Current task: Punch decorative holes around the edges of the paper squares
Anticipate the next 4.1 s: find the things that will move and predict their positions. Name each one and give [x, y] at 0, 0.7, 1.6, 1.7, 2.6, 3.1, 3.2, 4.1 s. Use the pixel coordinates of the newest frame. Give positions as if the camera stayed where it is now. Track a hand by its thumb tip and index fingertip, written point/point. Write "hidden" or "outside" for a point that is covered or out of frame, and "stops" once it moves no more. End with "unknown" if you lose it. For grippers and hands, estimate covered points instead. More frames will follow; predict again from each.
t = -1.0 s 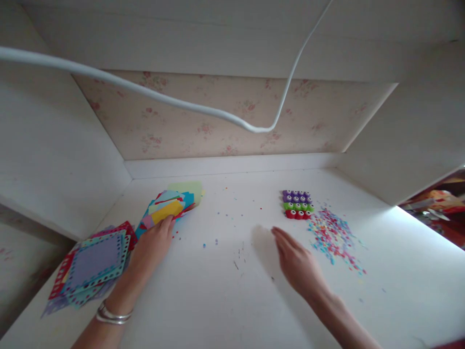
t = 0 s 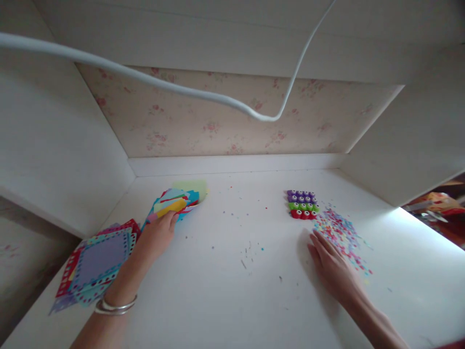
yellow paper square: [171, 207] [179, 216] [179, 216] [179, 216] [178, 211] [177, 216] [173, 211] [244, 243]
small red paper punch: [313, 215] [313, 215] [277, 202] [267, 198] [248, 187] stops
cluster of purple, green and red punches: [302, 204] [302, 204] [270, 191] [261, 188] [241, 180] stops
stack of plain colored paper squares: [173, 204] [176, 213] stops
left hand: [175, 217]/[176, 216] [272, 235]/[264, 216] [277, 205]/[266, 184] [267, 202]/[257, 181] [198, 217]/[196, 209] [168, 221]/[169, 222] [172, 218]/[170, 219] [250, 266]/[252, 258]
right hand: [309, 248]/[307, 234] [334, 192]/[323, 191] [282, 176]/[276, 177] [272, 173]/[267, 174] [258, 195]/[255, 195] [259, 233]/[252, 233] [257, 235]/[252, 237] [258, 237]/[253, 244]

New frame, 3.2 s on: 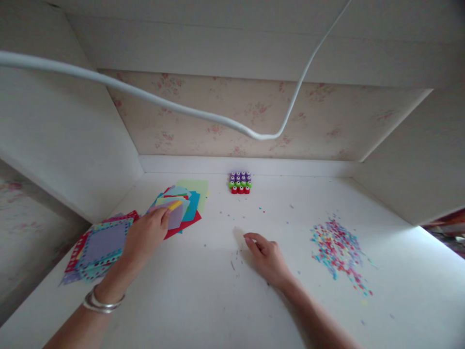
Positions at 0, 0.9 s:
yellow paper square: [173, 207] [236, 244]
left hand: [169, 212]/[168, 214] [238, 268]/[242, 260]

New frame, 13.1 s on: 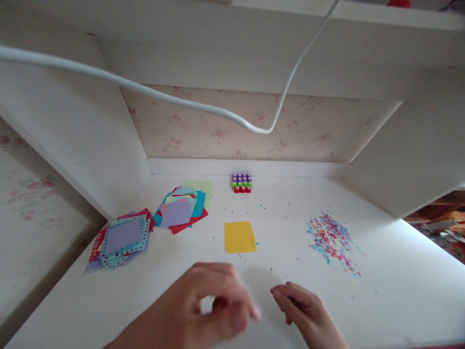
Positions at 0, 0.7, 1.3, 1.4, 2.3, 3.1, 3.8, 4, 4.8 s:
yellow paper square: [240, 237] [242, 230] [243, 231] [243, 231] [247, 235] [247, 238] stops
small red paper punch: [248, 189] [248, 189] [257, 217] [258, 221] stops
left hand: [237, 298]/[238, 304] [237, 245]/[243, 242] [237, 242]/[240, 231] [238, 243]/[240, 232] [240, 247]/[239, 232] [237, 249]/[240, 234] [243, 253]/[241, 233] stops
right hand: [274, 292]/[270, 306] [253, 193]/[249, 185] [257, 214]/[253, 216] [260, 217]/[255, 221] [263, 222]/[259, 221] stops

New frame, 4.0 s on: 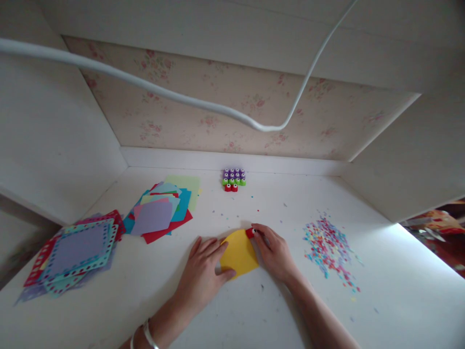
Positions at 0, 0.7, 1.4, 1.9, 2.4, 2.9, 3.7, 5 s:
left hand: [230, 271]/[229, 244] [230, 270]/[230, 243] [231, 270]/[230, 244] [231, 272]/[230, 245] [231, 272]/[229, 245] [225, 264]/[228, 242] [224, 256]/[225, 240] [224, 259]/[226, 242]
right hand: [257, 233]/[250, 228] [259, 232]/[252, 227] [286, 239]/[277, 225] unknown

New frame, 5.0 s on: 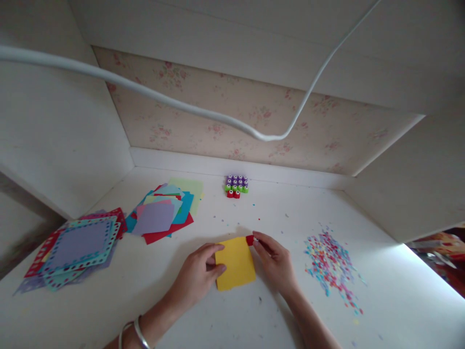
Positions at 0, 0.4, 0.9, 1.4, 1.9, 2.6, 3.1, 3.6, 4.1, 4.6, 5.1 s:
yellow paper square: [235, 263] [235, 263] [236, 263] [235, 266] [236, 271] [237, 269] stops
small red paper punch: [251, 239] [252, 240] [251, 239] [248, 242] [247, 246] stops
left hand: [223, 265]/[226, 249] [224, 265]/[226, 248] [224, 265]/[226, 248] [224, 266]/[226, 250] [228, 274]/[230, 259] [237, 293]/[237, 268] [239, 297]/[238, 271] [240, 299]/[239, 271] [241, 301]/[240, 271] [245, 303]/[241, 272] [244, 303]/[241, 271]
right hand: [256, 242]/[252, 235] [256, 242]/[252, 236] [256, 243]/[252, 236] [252, 245]/[247, 240] [251, 249]/[245, 244] [254, 248]/[248, 242] [256, 250]/[248, 244] [258, 251]/[246, 244] [257, 251]/[246, 245] [256, 252]/[246, 246] [252, 253]/[244, 248]

